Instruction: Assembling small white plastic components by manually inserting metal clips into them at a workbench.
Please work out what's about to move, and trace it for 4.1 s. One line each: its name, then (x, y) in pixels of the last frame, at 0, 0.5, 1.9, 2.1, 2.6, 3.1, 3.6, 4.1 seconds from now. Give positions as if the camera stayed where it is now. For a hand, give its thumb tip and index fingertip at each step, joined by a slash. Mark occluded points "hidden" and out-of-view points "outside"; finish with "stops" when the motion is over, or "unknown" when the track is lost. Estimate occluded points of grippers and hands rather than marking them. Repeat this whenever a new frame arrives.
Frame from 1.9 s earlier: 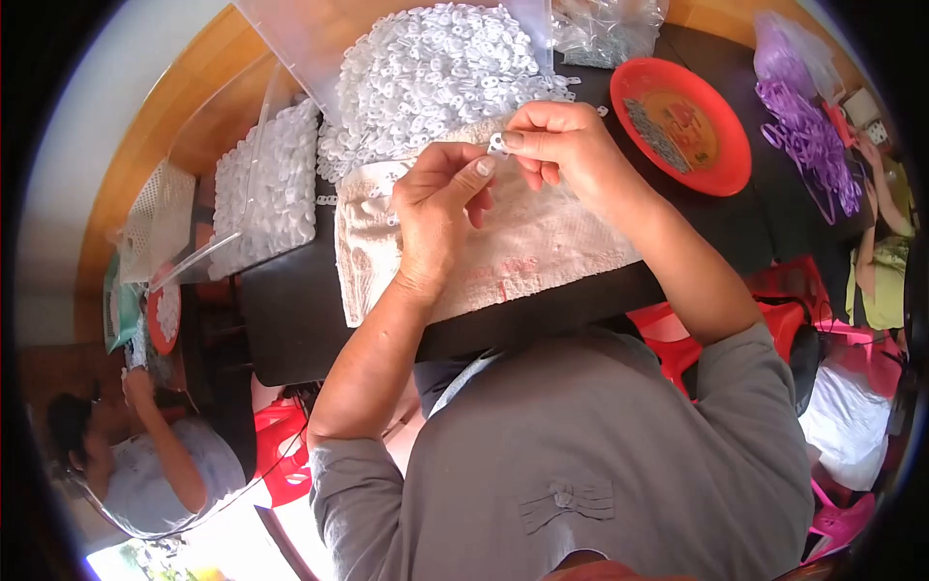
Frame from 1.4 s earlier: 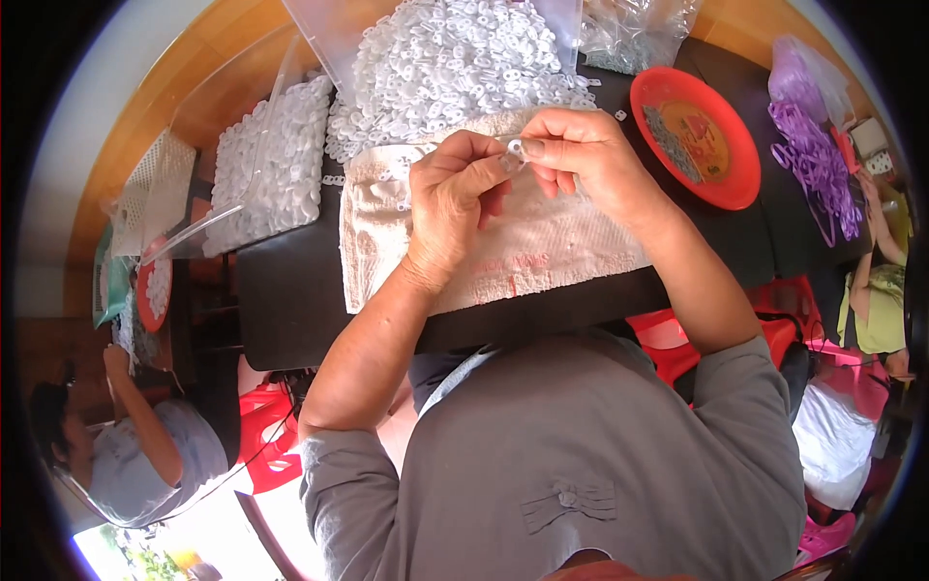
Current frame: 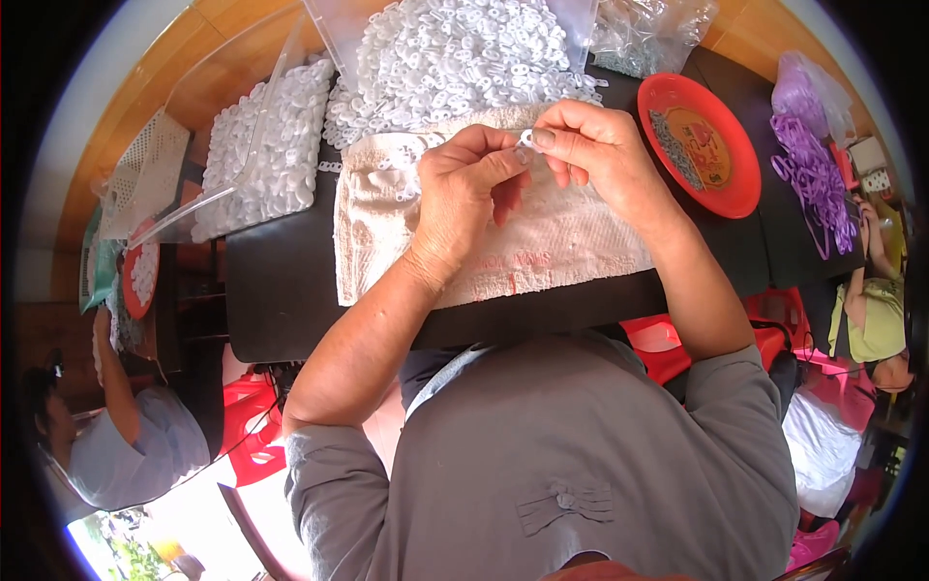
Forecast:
white plastic clip shell: (527, 139) (532, 140) (488, 140) (489, 146) (504, 153) (519, 160) (534, 167) (416, 107)
white plastic clip insert: hidden hidden hidden hidden hidden (540, 158) (537, 163) (421, 104)
left hand: (519, 153)/(520, 153) (525, 156)/(521, 156) (482, 145)/(485, 133) (484, 148)/(487, 135) (485, 146)/(489, 136) (518, 175)/(519, 150) (535, 187)/(528, 159) (430, 114)/(406, 103)
right hand: (538, 137)/(538, 148) (537, 138)/(537, 149) (529, 177)/(536, 173) (531, 182)/(533, 177) (527, 189)/(522, 181) (540, 151)/(553, 167) (539, 155)/(552, 176) (593, 99)/(598, 102)

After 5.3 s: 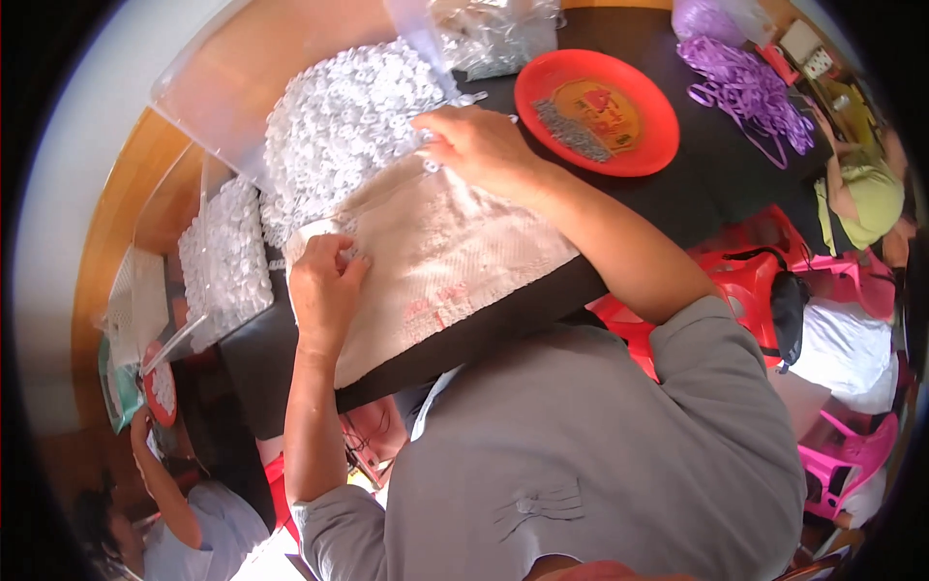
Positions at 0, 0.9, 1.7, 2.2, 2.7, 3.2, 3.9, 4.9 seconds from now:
red plastic plate: (597, 113) (602, 110) (559, 109) (533, 123) (527, 126) (539, 113) (567, 106) (581, 103)
left hand: (364, 259)/(350, 241) (446, 252)/(434, 238) (446, 247)/(436, 231) (450, 248)/(443, 218) (448, 248)/(436, 232) stops
right hand: (432, 149)/(425, 136) (668, 96)/(675, 79) (640, 70)/(635, 48) (614, 72)/(609, 45) (609, 73)/(602, 45) (619, 63)/(612, 34) (648, 69)/(645, 44) (660, 73)/(658, 49)

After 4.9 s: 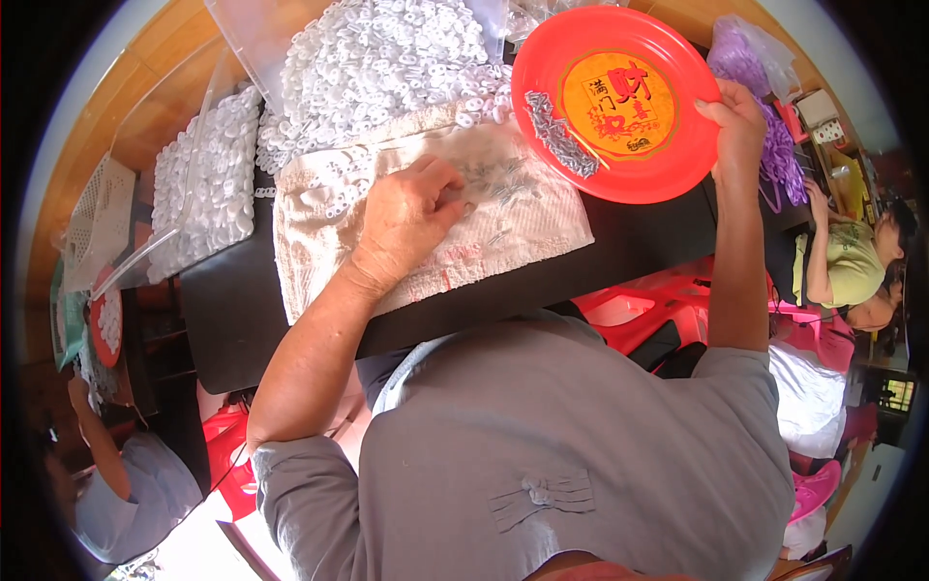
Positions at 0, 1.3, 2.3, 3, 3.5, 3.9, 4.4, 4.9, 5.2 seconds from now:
red plastic plate: (617, 105) (652, 112) (637, 105) stops
left hand: (459, 208)/(454, 186) (455, 208)/(453, 193) (462, 207)/(455, 194) (469, 188)/(473, 194) (415, 158)/(420, 161) (329, 153)/(330, 158) (360, 194)/(355, 184) (411, 138)/(407, 141) (399, 136)/(407, 136)
right hand: (699, 100)/(703, 79) (709, 131)/(712, 121) (519, 231)/(515, 228) (493, 182)/(490, 176) (440, 156)/(441, 149) (477, 119)/(476, 126) (465, 145)/(462, 147) (440, 134)/(438, 140) (417, 128)/(416, 132)

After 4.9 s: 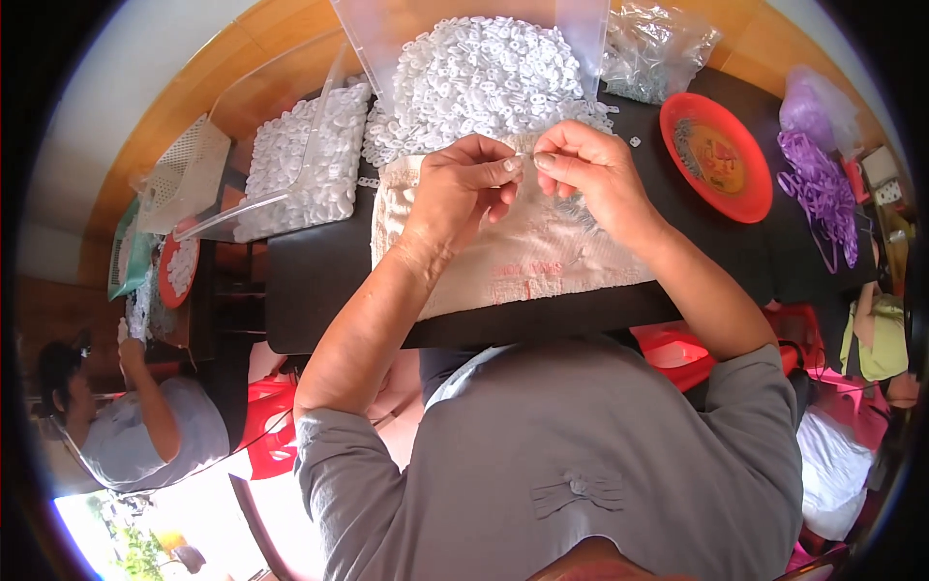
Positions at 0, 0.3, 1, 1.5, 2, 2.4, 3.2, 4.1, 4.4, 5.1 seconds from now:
left hand: (516, 158)/(512, 160) (505, 155)/(512, 156) (506, 161)/(506, 164) (500, 162)/(500, 166) (504, 163)/(505, 164) (513, 167)/(512, 170) (558, 209)/(563, 207) (512, 168)/(512, 170) (510, 171)/(512, 175) (507, 167)/(506, 169)
right hand: (542, 160)/(539, 165) (523, 151)/(521, 154) (529, 162)/(528, 159) (522, 166)/(519, 163) (525, 159)/(524, 159) (529, 164)/(527, 170) (458, 191)/(459, 183) (553, 162)/(545, 159) (553, 164)/(554, 159) unknown

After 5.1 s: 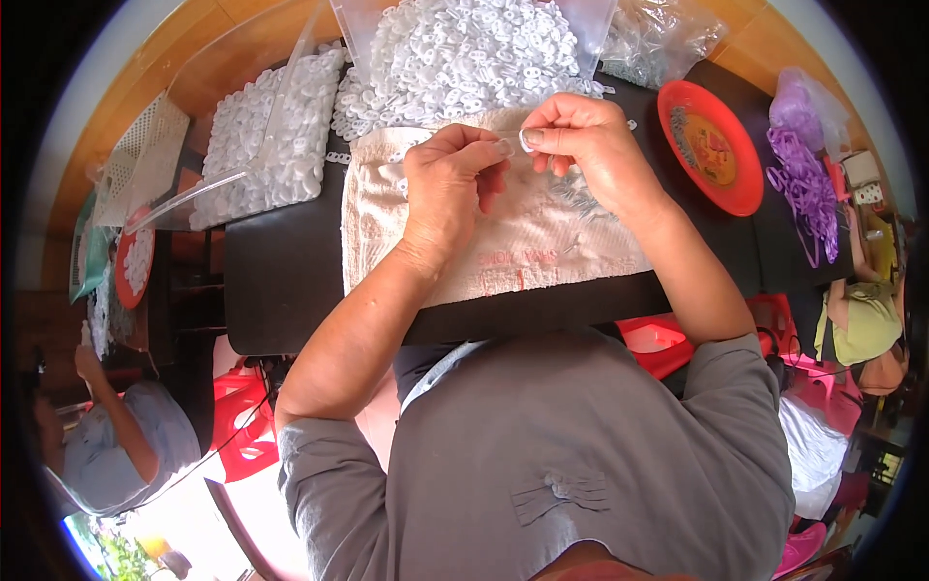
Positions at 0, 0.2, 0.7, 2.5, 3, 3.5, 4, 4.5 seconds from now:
left hand: (499, 144)/(497, 146) (503, 145)/(500, 149) (503, 148)/(502, 154) (536, 171)/(518, 153) (231, 56)/(214, 55) (558, 251)/(556, 246) (519, 180)/(525, 193) (484, 168)/(494, 181)

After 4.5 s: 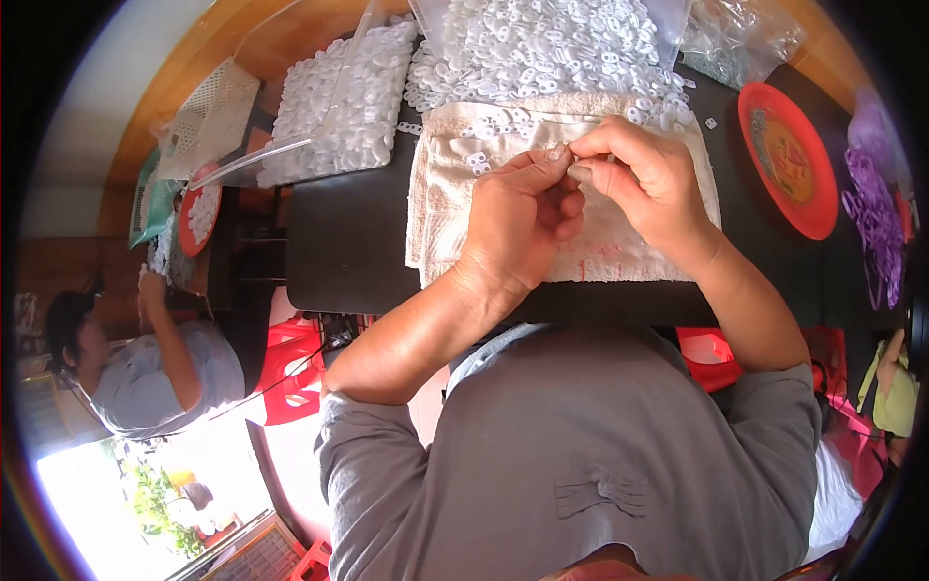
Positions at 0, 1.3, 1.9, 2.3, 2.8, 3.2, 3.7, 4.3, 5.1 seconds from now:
white plastic clip insert: hidden (587, 133) (598, 117) (596, 121) (594, 120) (593, 119) (579, 129) (589, 132) hidden
left hand: (555, 150)/(565, 164) (553, 132)/(551, 131) (584, 120)/(583, 115) (580, 120)/(578, 117) (579, 124)/(575, 119) (583, 127)/(577, 124) (577, 135)/(569, 133) (577, 136)/(577, 134) (583, 131)/(580, 133)
right hand: (592, 163)/(584, 153) (598, 139)/(596, 139) (611, 119)/(605, 126) (607, 120)/(602, 127) (608, 118)/(605, 126) (608, 120)/(605, 126) (590, 127)/(584, 134) (600, 134)/(596, 136) (577, 83)/(580, 77)

